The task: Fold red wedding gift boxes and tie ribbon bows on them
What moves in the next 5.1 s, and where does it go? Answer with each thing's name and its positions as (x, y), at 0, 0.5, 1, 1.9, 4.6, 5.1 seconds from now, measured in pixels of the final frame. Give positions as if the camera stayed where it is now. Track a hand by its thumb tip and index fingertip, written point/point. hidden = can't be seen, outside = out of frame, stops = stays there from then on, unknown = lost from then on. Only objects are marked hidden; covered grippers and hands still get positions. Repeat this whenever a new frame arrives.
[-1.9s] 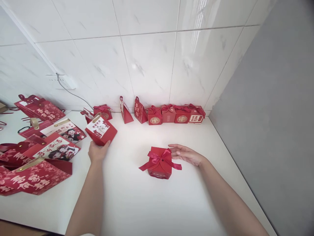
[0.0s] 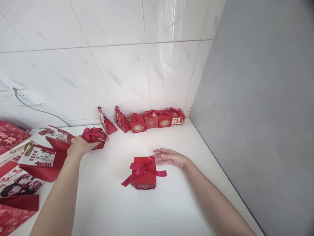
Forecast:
red gift box with ribbon bow and gold cord handles: (95, 138) (159, 138) stops
red triangular gift box with white label: (42, 162) (42, 162) (72, 141) (101, 122) (97, 125) (97, 125)
red floral gift bag with gold clasp: (15, 215) (15, 215) (15, 215) (15, 215) outside (18, 186)
left hand: (100, 143)/(81, 139) (126, 147)/(120, 130) unknown

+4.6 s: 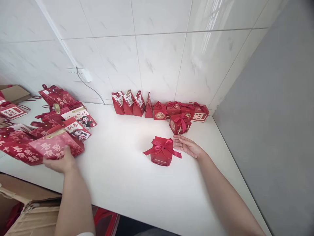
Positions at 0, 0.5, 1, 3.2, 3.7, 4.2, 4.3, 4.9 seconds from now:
red floral gift bag with gold clasp: (56, 146) (79, 131) (101, 110) (110, 102) stops
red ribboned gift box with white double-happiness panel: hidden hidden hidden (59, 160) (62, 145) (127, 119) (127, 119) (128, 121)
left hand: (68, 147)/(46, 157) (89, 134)/(68, 135) (106, 116)/(91, 117) unknown

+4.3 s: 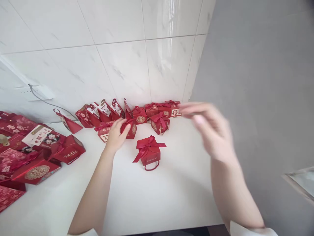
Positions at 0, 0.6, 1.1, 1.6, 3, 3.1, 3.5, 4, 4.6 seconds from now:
red square gift box with ribbon bow and red cord handles: (149, 151) (149, 151) (148, 148) (143, 145) (138, 143) (139, 143) (141, 145) (138, 151) (132, 180)
left hand: (129, 127)/(127, 122) (141, 149)/(140, 144) (145, 154)/(144, 142) (133, 144)/(139, 140) (126, 144)/(143, 145) (126, 144)/(143, 145) (140, 159)/(133, 140) (128, 160)/(128, 140) (128, 166)/(124, 152)
right hand: (192, 121)/(183, 118) (153, 137)/(154, 135) (154, 151)/(150, 139) unknown

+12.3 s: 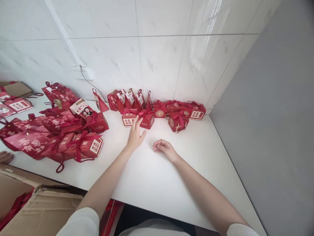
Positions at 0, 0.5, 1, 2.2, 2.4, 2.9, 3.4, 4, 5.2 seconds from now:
red gift box with ribbon bow and gold cord handles: (178, 121) (178, 119) (177, 123) (172, 126) (171, 126) (162, 129) (154, 132) (153, 143) (147, 146)
bunch of red ribboned gift boxes with cord handles: (79, 147) (79, 147) (79, 147) (90, 129) (99, 123) (101, 121) stops
left hand: (145, 129)/(142, 118) (149, 134)/(147, 123) (144, 132)/(141, 121) (80, 128)/(73, 129) (88, 125)/(84, 125) (135, 124)/(135, 120) (148, 130)/(148, 125) (145, 136)/(147, 136) (149, 139)/(148, 140)
right hand: (157, 145)/(155, 144) (172, 122)/(187, 114) (173, 125)/(187, 116) (170, 129)/(183, 120) (169, 129)/(182, 120) (163, 130)/(175, 120) (167, 118)/(167, 118) (159, 126)/(157, 126) (157, 142)/(161, 145)

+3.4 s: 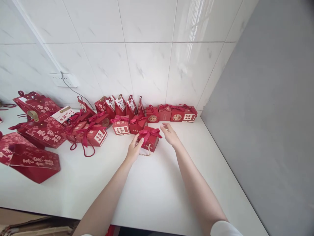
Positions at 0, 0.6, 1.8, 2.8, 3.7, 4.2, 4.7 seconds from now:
red gift box with ribbon bow and gold cord handles: (150, 139) (149, 151) (143, 154) (142, 154) (142, 150) stops
left hand: (143, 138)/(143, 133) (140, 146)/(142, 146) (145, 149)/(143, 149) (142, 143)/(142, 151) (144, 148)/(133, 151) (145, 149)/(133, 151) (143, 153)/(135, 154)
right hand: (162, 124)/(162, 124) (155, 134)/(153, 133) (153, 151)/(158, 154) (159, 150)/(164, 152) (139, 166)/(135, 169) (135, 171)/(133, 175) (137, 162)/(130, 161)

